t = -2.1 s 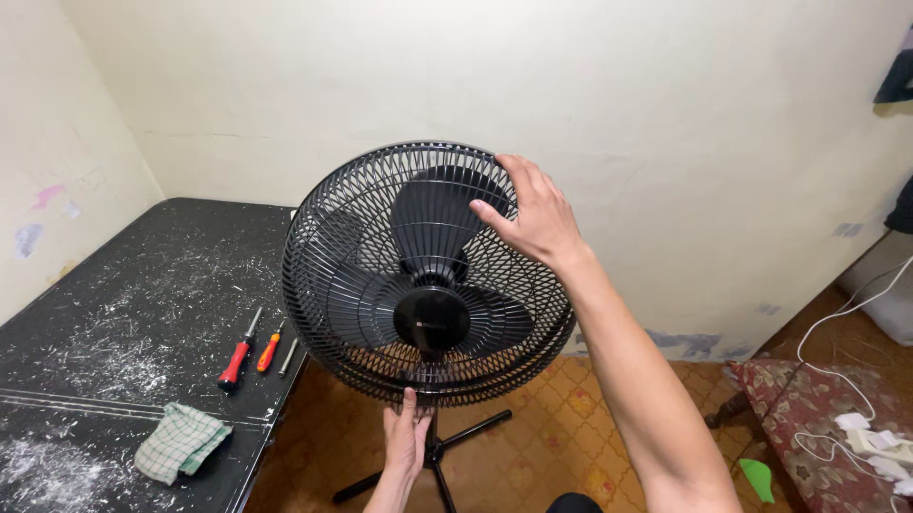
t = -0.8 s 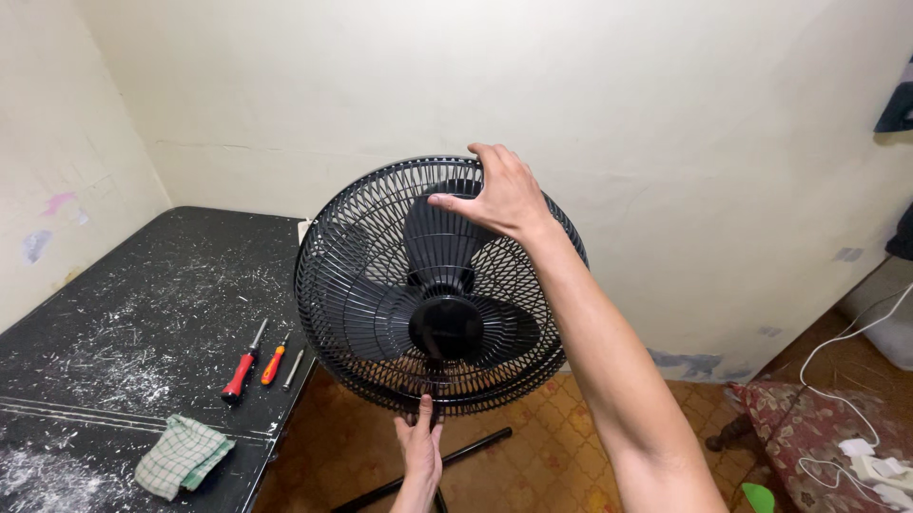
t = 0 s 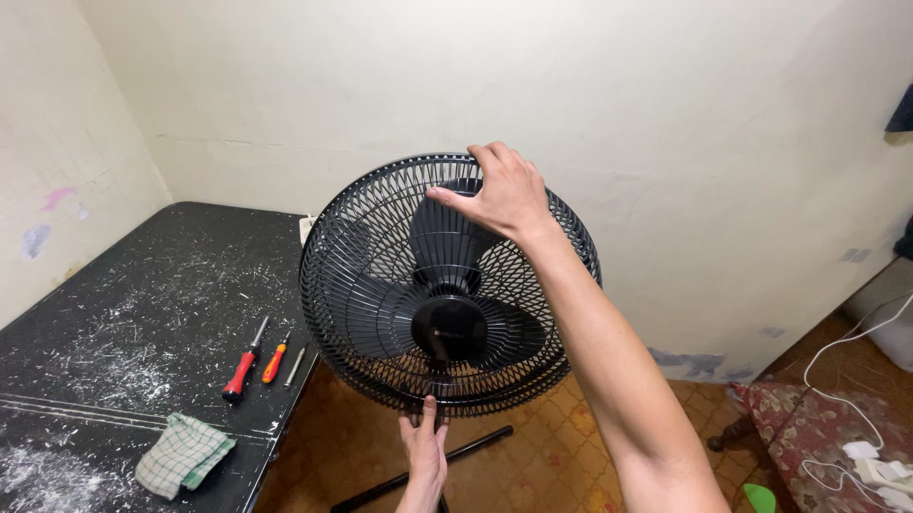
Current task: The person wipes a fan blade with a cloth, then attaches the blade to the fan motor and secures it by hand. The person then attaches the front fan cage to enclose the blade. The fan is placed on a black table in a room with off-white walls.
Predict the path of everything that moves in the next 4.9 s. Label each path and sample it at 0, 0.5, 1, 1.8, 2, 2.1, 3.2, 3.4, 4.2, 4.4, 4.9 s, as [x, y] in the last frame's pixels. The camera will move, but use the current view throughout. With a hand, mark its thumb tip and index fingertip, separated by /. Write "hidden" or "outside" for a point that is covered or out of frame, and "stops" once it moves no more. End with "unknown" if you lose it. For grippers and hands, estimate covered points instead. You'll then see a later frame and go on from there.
black pedestal fan with round cage: [449, 296] [450, 296] [450, 298] [451, 295] [451, 297] [449, 300] [457, 296] [459, 295] [464, 290] [466, 290] [476, 293]
left hand: [428, 401]/[419, 397] [429, 397]/[411, 393] [429, 393]/[416, 393] [437, 394]/[411, 388] [443, 393]/[407, 400] [445, 392]/[417, 392] [406, 387]/[368, 387] [405, 383]/[375, 368] [378, 316]/[312, 280] [381, 302]/[316, 262] [402, 263]/[349, 207]
right hand: [429, 197]/[475, 149] [432, 193]/[477, 158] [439, 181]/[475, 161] [424, 177]/[462, 155] [426, 174]/[466, 162] [426, 173]/[463, 163] [600, 296]/[593, 281] [604, 296]/[597, 278] [607, 300]/[612, 284] [603, 325]/[596, 308] [571, 368]/[548, 338]

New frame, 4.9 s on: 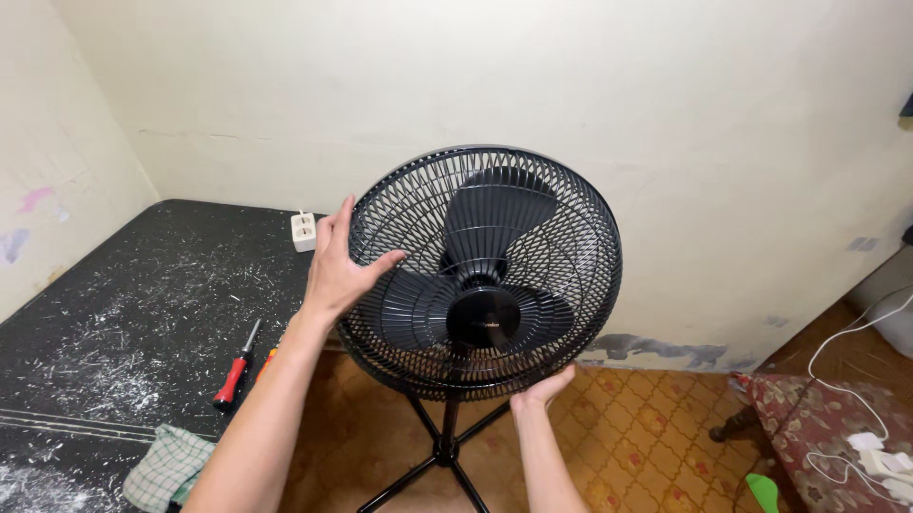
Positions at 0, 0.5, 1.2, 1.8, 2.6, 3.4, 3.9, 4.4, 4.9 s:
left hand: [401, 256]/[344, 197] [405, 186]/[368, 184] [412, 192]/[369, 180] [421, 180]/[393, 161] [388, 258]/[334, 198] [379, 265]/[328, 239] [350, 259]/[315, 239] [335, 250]/[317, 246] [329, 283]/[325, 280]
right hand: [574, 358]/[551, 328] [572, 358]/[548, 332] [567, 365]/[544, 340] [569, 357]/[544, 332] [571, 352]/[546, 332] [571, 343]/[540, 328] [645, 262]/[629, 250] [608, 199]/[601, 210] [625, 263]/[617, 258]

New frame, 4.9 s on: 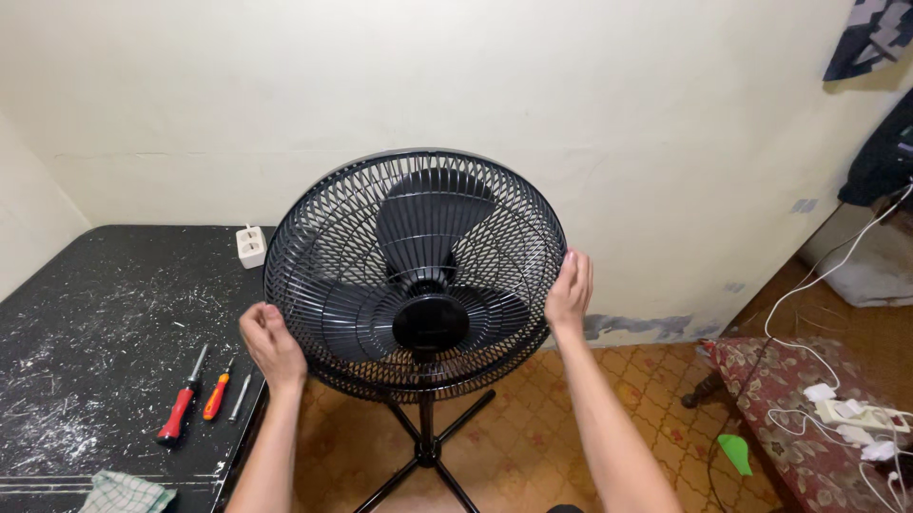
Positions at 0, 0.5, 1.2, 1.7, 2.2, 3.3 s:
left hand: [268, 307]/[267, 303] [252, 322]/[274, 309] [253, 316]/[270, 308] [288, 223]/[273, 229] [290, 224]/[277, 237] [375, 248]/[337, 169]
right hand: [572, 254]/[565, 249] [581, 280]/[565, 278] [588, 275]/[578, 272] [319, 225]/[327, 184] [299, 207]/[319, 183] [360, 222]/[374, 150]

